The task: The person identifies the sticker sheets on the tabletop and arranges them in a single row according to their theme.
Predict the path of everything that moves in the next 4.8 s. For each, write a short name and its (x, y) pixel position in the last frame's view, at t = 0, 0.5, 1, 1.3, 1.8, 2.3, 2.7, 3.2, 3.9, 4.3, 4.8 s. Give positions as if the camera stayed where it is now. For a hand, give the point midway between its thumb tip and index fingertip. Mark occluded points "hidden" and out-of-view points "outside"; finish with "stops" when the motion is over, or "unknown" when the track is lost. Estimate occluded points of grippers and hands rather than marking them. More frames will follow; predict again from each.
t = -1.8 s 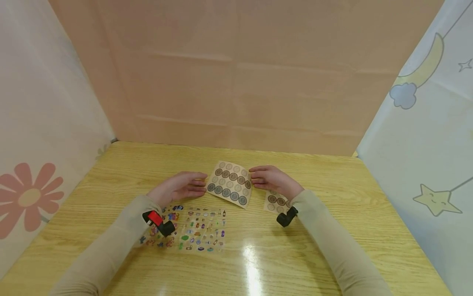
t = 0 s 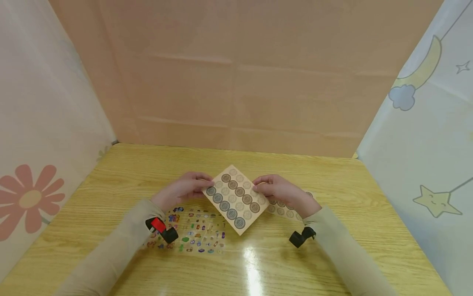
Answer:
tan sheet of round stickers: (236, 199) (244, 199) (249, 205) (252, 203) (255, 215) (255, 235) (258, 235) (258, 229) (253, 226) stops
left hand: (216, 184) (232, 191) (237, 206) (237, 205) (237, 211) (238, 228) (240, 229) (240, 223) (235, 220) stops
right hand: (255, 190) (262, 196) (268, 200) (270, 199) (275, 210) (276, 222) (278, 217) (278, 213) stops

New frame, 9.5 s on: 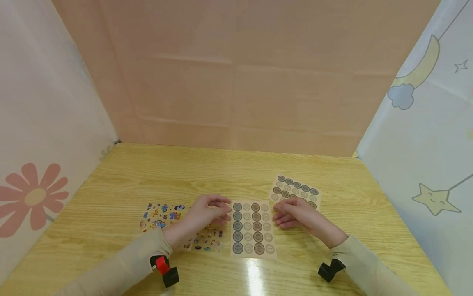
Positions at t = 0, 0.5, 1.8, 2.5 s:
left hand: (232, 208) (230, 204) (265, 179) (273, 175)
right hand: (279, 211) (279, 212) (323, 179) (335, 182)

